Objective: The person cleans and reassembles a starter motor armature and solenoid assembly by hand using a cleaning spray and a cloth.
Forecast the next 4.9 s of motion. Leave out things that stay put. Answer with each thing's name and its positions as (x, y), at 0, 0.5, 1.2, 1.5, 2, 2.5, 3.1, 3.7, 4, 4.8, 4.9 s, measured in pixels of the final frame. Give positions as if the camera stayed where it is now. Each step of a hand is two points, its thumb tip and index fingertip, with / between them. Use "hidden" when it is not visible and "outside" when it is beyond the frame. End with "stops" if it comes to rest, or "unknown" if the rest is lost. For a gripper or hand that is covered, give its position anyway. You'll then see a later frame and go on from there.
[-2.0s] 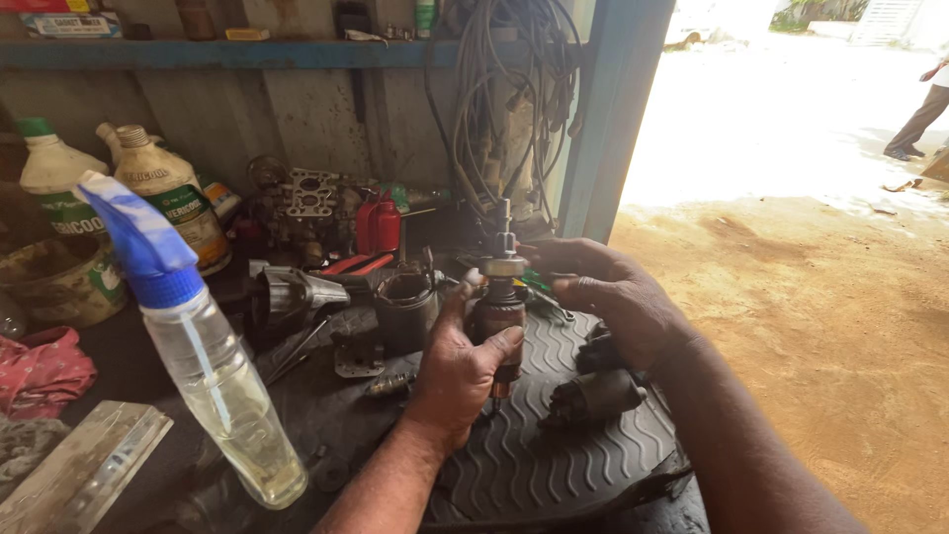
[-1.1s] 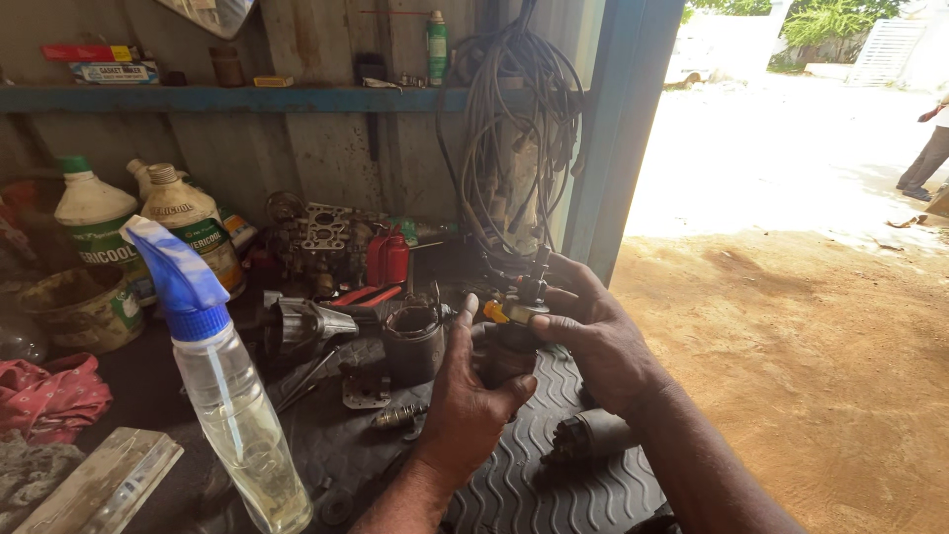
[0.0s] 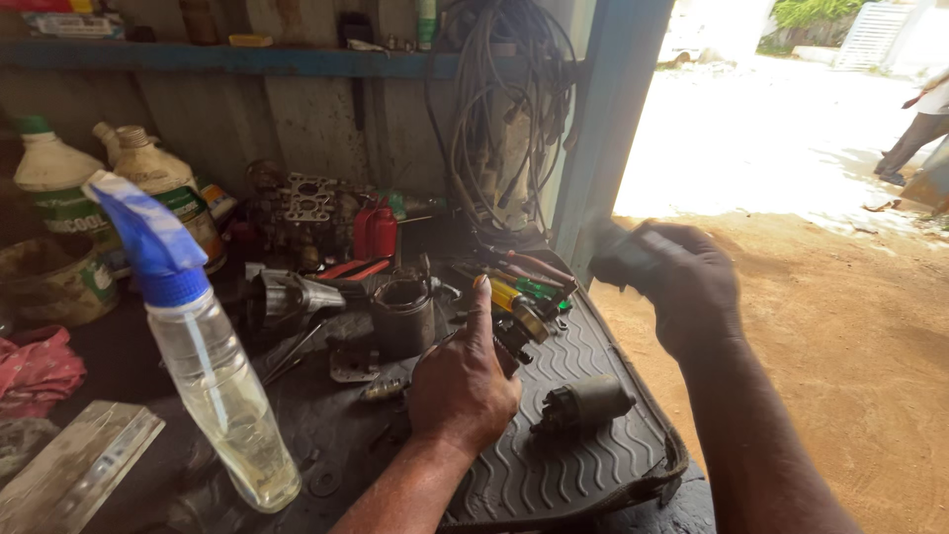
starter motor armature with pinion gear: (501, 346) (504, 342) (526, 361) (520, 351) (518, 350) (521, 355) (518, 351) (508, 344) (511, 342) (507, 337) (505, 336)
dark greasy cloth: (623, 258) (564, 306) (588, 325) (668, 285) (589, 341) (589, 346) (576, 327) (557, 350) (565, 344) (560, 339) (552, 341)
left hand: (505, 375)/(475, 266) (506, 381)/(476, 279) (510, 371)/(518, 288) (513, 384)/(500, 282) (522, 379)/(486, 278) (519, 384)/(496, 284) (517, 386)/(486, 284) (505, 387)/(467, 285) (509, 387)/(477, 282) (508, 369)/(503, 293) (502, 368)/(499, 295)
right hand: (644, 240)/(629, 242) (550, 289)/(546, 279) (598, 294)/(592, 292) (694, 260)/(673, 256) (583, 315)/(570, 296) (570, 303)/(564, 304) (586, 261)/(583, 272) (561, 297)/(552, 286) (558, 291)/(558, 290) (569, 282)/(554, 284) (562, 283)/(551, 293)

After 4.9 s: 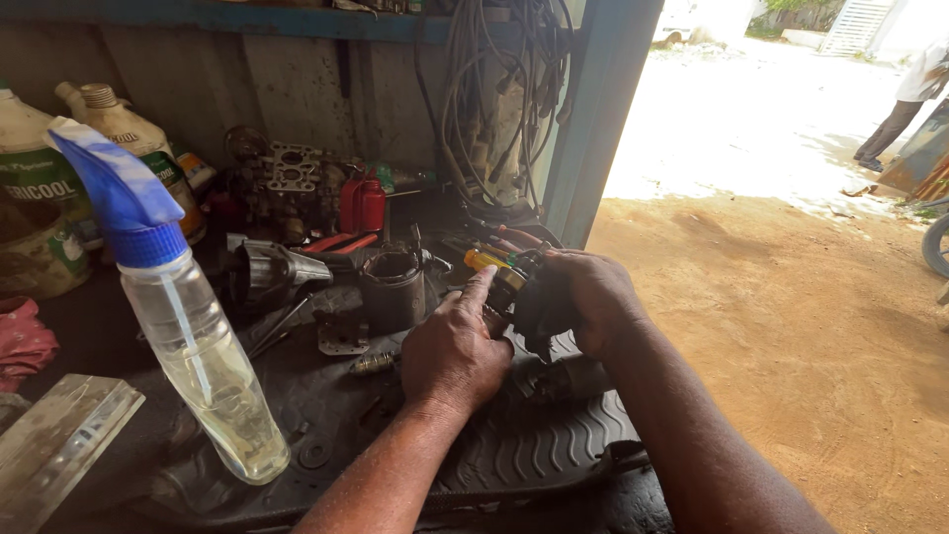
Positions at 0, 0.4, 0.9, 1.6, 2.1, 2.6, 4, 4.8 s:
starter motor armature with pinion gear: (494, 307) (480, 292) (478, 297) (478, 302) (479, 307) (482, 302) (484, 329) (487, 335)
dark greasy cloth: (543, 307) (526, 303) (539, 277) (536, 324) (503, 301) (566, 276) (579, 319) (595, 293)
left hand: (490, 339)/(488, 266) (497, 311)/(466, 239) (489, 328)/(472, 245) (493, 322)/(469, 246) (493, 320)/(475, 254) (491, 332)/(488, 258) (500, 364)/(515, 294) (495, 365)/(512, 298)
right hand: (552, 255)/(540, 265) (529, 250)/(513, 239) (555, 229)/(546, 214) (538, 289)/(533, 294) (502, 275)/(501, 270) (587, 241)/(561, 235) (569, 292)/(551, 261) (614, 259)/(617, 252)

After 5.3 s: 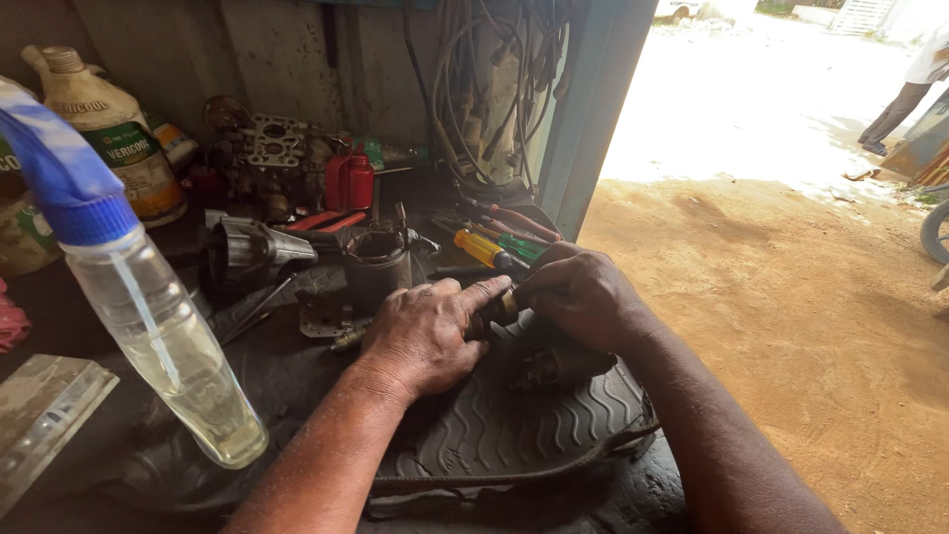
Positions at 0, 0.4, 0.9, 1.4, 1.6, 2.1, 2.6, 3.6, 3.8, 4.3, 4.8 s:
dark greasy cloth: (546, 307) (534, 305) (536, 296) (523, 303) (530, 314) (530, 309) (569, 272) (557, 301) (595, 277) (572, 285) (592, 271)
left hand: (484, 345)/(504, 276) (481, 343)/(504, 281) (486, 343)/(509, 282) (487, 348)/(500, 295) (475, 346)/(501, 283) (479, 346)/(505, 282) (474, 346)/(502, 285) (482, 348)/(505, 279) (494, 351)/(505, 281) (522, 320)/(501, 294) (509, 316)/(490, 268)
right hand: (525, 301)/(514, 291) (522, 289)/(525, 283) (524, 295)/(531, 282) (516, 274)/(514, 267) (526, 294)/(519, 287) (537, 291)/(516, 291) (576, 256)/(569, 242) (558, 263)/(554, 261) (609, 256)/(602, 250) (574, 264)/(564, 260) (606, 247)/(588, 240)

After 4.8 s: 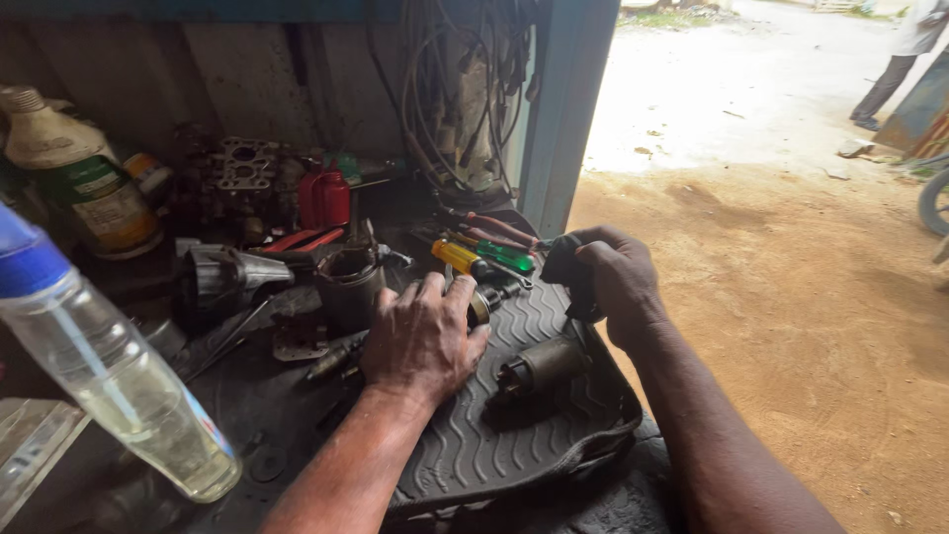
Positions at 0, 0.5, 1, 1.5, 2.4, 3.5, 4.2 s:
dark greasy cloth: (572, 276) (509, 297) (499, 301) (540, 288) (527, 328) stops
left hand: (488, 330)/(465, 282) (467, 323)/(468, 302) (463, 321)/(471, 305) (493, 341)/(472, 310) (488, 319)/(477, 302) (492, 342)/(477, 296) (495, 346)/(477, 301)
right hand: (584, 251)/(566, 245) (500, 307)/(486, 297) (498, 314)/(496, 299) (535, 280)/(527, 281) (505, 313)/(500, 300) (514, 297)/(504, 292) (530, 314)/(516, 296)

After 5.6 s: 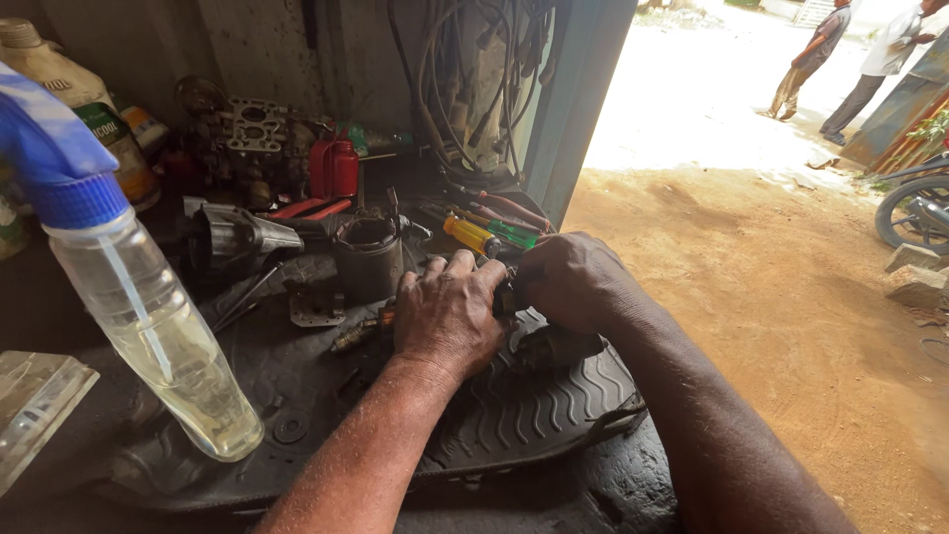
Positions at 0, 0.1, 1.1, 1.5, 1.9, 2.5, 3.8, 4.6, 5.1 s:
starter motor armature with pinion gear: (472, 304) (471, 303) (470, 306) (477, 309) (460, 286) (469, 295) (468, 302) stops
dark greasy cloth: (529, 288) (541, 290) (574, 281) (560, 282) (571, 277) (567, 283) (568, 293) (574, 279) (522, 285)
left hand: (482, 306)/(498, 273) (500, 318)/(495, 282) (516, 326)/(473, 258) (514, 340)/(478, 268) (504, 299)/(471, 255) (505, 305)/(480, 270) (495, 314)/(483, 273) (481, 293)/(481, 275) (479, 302)/(487, 272)
right hand: (523, 294)/(517, 288) (535, 286)/(536, 281) (573, 254)/(547, 243) (558, 267)/(538, 265) (574, 257)/(549, 244) (563, 254)/(544, 252) (556, 264)/(552, 271) (559, 237)/(550, 230) (517, 285)/(509, 279)

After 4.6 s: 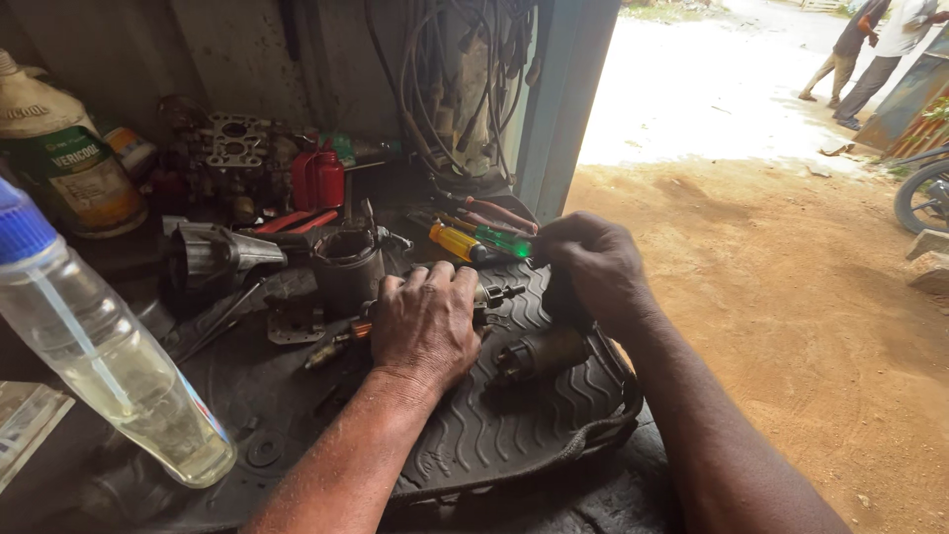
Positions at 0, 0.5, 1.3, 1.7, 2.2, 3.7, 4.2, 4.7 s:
dark greasy cloth: (562, 288) (510, 296) (506, 290) (540, 293) (530, 296) (584, 271) (567, 278) hidden
left hand: (466, 306)/(467, 288) (465, 315)/(473, 284) (463, 318)/(467, 297) (472, 315)/(472, 281) (497, 310)/(470, 278) (483, 288)/(456, 249) (475, 285)/(459, 273) (491, 332)/(462, 273)
right hand: (545, 245)/(535, 238) (504, 297)/(496, 290) (508, 302)/(500, 294) (531, 280)/(513, 265) (534, 287)/(518, 277) (605, 237)/(592, 217) (570, 241)/(555, 226) (454, 237)/(464, 187)

